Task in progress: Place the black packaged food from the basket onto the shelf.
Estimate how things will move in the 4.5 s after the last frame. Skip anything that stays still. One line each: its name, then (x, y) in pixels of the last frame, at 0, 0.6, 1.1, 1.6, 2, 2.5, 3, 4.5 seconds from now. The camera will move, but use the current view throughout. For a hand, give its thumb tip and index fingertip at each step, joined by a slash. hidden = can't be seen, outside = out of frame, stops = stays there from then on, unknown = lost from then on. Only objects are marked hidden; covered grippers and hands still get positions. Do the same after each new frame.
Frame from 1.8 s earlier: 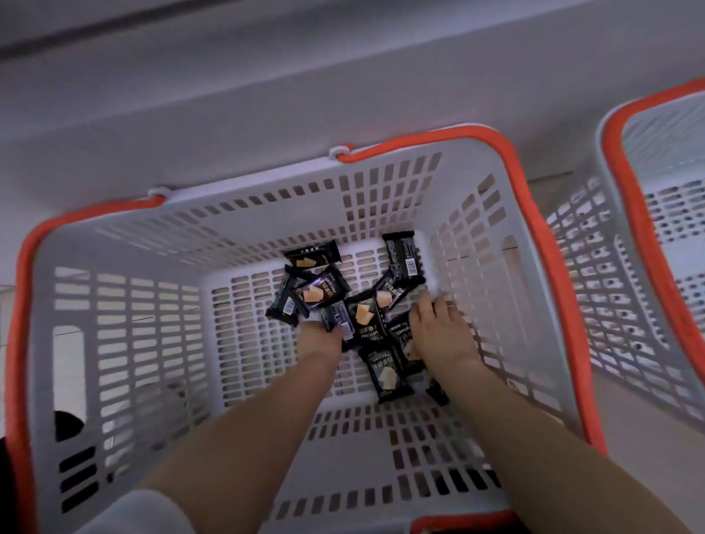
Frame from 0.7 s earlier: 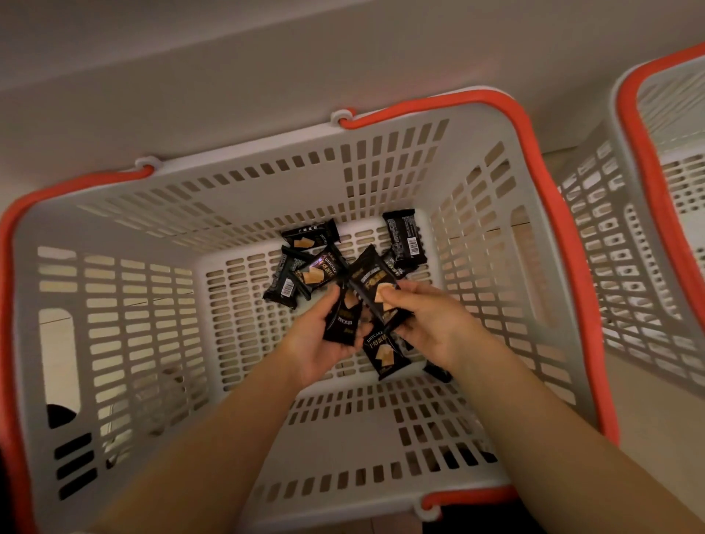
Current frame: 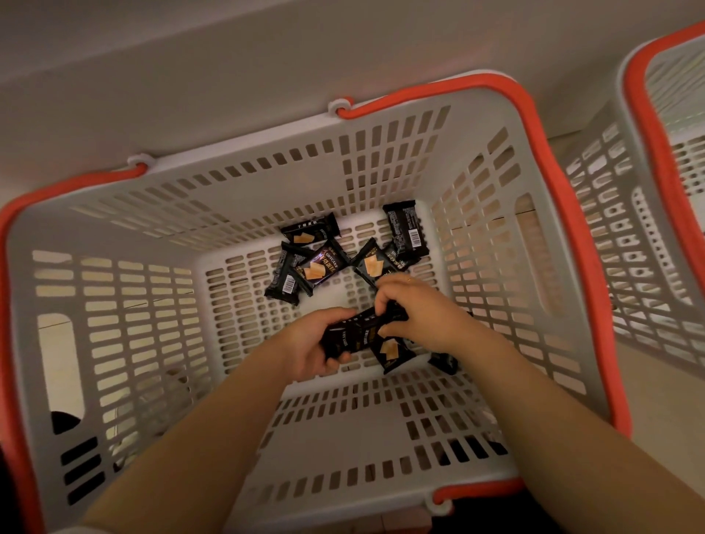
black dry cake packet: (348, 334) (405, 301) (397, 278) hidden hidden hidden hidden hidden
black dry cake packet: (372, 323) (409, 314) (405, 297) (300, 295) hidden hidden hidden hidden
black dry cake packet: (391, 350) (387, 342) (373, 334) hidden hidden hidden hidden hidden
left hand: (357, 315)/(359, 331) (377, 326)/(364, 310) (371, 333)/(367, 308) unknown
right hand: (377, 329)/(374, 312) (402, 294)/(411, 285) (401, 295)/(417, 272) unknown

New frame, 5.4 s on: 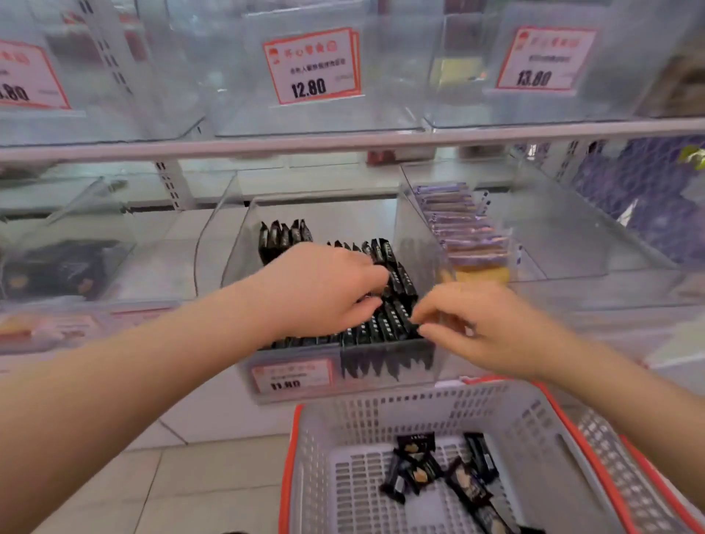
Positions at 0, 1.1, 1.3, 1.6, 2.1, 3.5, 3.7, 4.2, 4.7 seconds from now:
black dry cake packet: (397, 479) (397, 479) (399, 478) (402, 467) (443, 466) (433, 472) (431, 474) (430, 459) (484, 428)
black dry cake packet: (423, 472) (423, 472) (423, 472) (423, 472) (413, 497) (479, 503) (475, 499) (456, 519) (504, 465)
black dry cake packet: (492, 520) (492, 520) (492, 520) outside (470, 505) (483, 519) (478, 509) (458, 522) (504, 467)
black dry cake packet: (466, 481) (466, 481) (466, 481) (466, 481) (466, 481) (461, 479) (459, 479) (443, 495) (500, 458)
left hand: (388, 294)/(381, 283) (407, 492)/(395, 488) (404, 493)/(386, 477) (401, 487)/(384, 462) (410, 500)/(422, 496) (429, 490)/(409, 471) (423, 486)/(415, 478) (424, 463)/(421, 457) (489, 457)/(490, 437)
right hand: (417, 330)/(410, 329) (476, 515)/(495, 491) (500, 515)/(501, 498) (483, 523)/(489, 517) (461, 489)/(461, 490) (471, 498)/(474, 487) (469, 496)/(473, 479) (464, 519)/(449, 492) (508, 467)/(488, 444)

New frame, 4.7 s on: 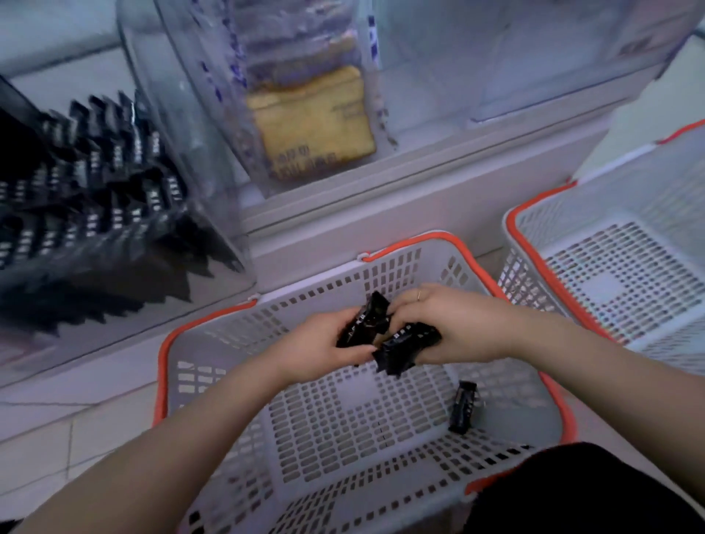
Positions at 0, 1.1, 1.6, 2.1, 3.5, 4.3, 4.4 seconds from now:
black dry cake packet: (365, 320) (197, 361) (195, 400) (168, 419) hidden hidden hidden
black dry cake packet: (405, 347) (290, 305) (323, 340) (323, 304) (99, 77) (90, 101) (90, 99)
black dry cake packet: (402, 352) (298, 379) (265, 355) (271, 353) (69, 63) hidden hidden
black dry cake packet: (399, 342) (280, 311) (261, 319) (270, 280) (61, 69) hidden hidden
left hand: (381, 348)/(383, 323) (240, 377)/(236, 335) (227, 382)/(221, 347) (209, 393)/(215, 379) outside (41, 125)/(13, 88) (47, 119)/(17, 95)
right hand: (401, 355)/(379, 333) (255, 342)/(270, 308) (253, 377)/(246, 337) (260, 328)/(237, 327) (25, 87)/(99, 60) (61, 135)/(59, 84) (63, 125)/(56, 82)

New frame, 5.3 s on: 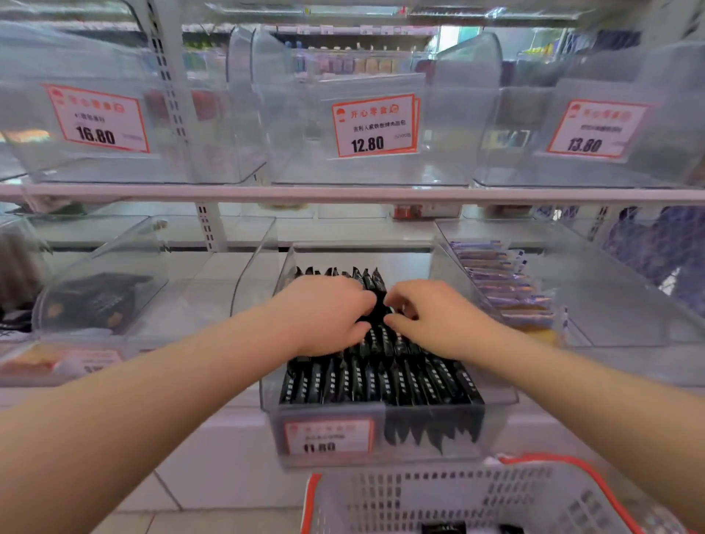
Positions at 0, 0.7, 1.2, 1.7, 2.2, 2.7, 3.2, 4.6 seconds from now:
black dry cake packet: (443, 528) (443, 528) (443, 528) outside outside outside outside (460, 447)
black dry cake packet: outside outside outside outside outside outside outside (484, 470)
black dry cake packet: outside outside outside outside outside outside outside (491, 455)
left hand: (376, 317)/(370, 307) outside outside outside/(438, 519) outside outside outside (474, 456)/(500, 459)
right hand: (380, 314)/(379, 300) outside outside outside outside outside outside (481, 492)/(479, 472)

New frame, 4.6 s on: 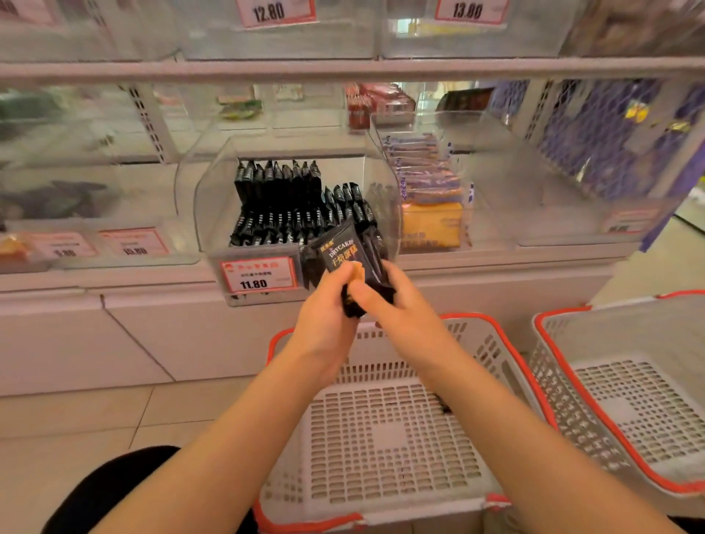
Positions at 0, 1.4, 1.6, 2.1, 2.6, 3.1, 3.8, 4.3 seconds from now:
black dry cake packet: (343, 258) (326, 178) (327, 175) hidden hidden hidden hidden hidden
black dry cake packet: (355, 268) (325, 170) (325, 168) hidden hidden hidden hidden hidden
black dry cake packet: (370, 268) (340, 179) (337, 176) hidden hidden hidden hidden hidden
left hand: (355, 266)/(373, 266) (328, 190)/(311, 168) (325, 181)/(311, 163) (275, 189)/(269, 169) (275, 184)/(264, 169) (270, 183)/(271, 175) (430, 332)/(426, 331) (387, 409)/(382, 417)
right hand: (350, 279)/(349, 266) (338, 201)/(344, 191) (340, 187)/(341, 171) (321, 190)/(310, 170) (342, 194)/(330, 170) (339, 194)/(329, 174) (449, 332)/(451, 334) (447, 408)/(451, 415)

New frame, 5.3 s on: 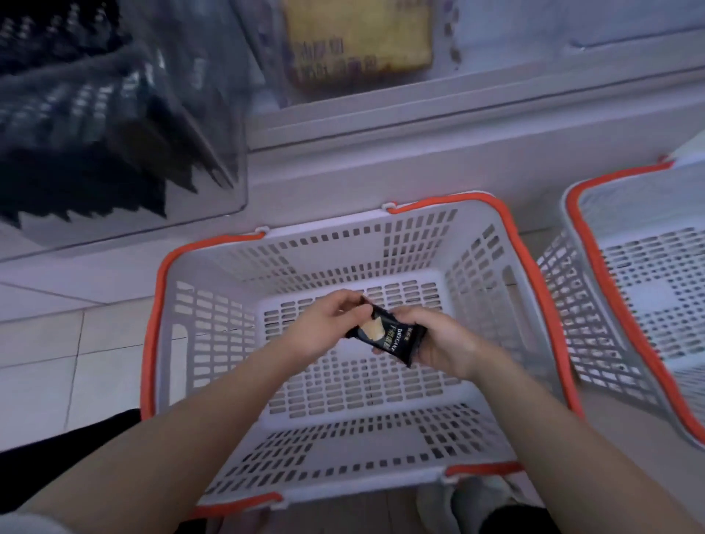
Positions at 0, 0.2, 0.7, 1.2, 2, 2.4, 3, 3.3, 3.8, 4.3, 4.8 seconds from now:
black dry cake packet: (386, 331) (387, 353) (310, 234) outside outside outside hidden hidden hidden hidden hidden
left hand: (370, 306)/(373, 303) (364, 356)/(363, 349) (232, 297)/(244, 308) outside outside outside outside outside outside outside outside
right hand: (389, 317)/(370, 324) (372, 324)/(372, 346) (240, 243)/(226, 246) unknown

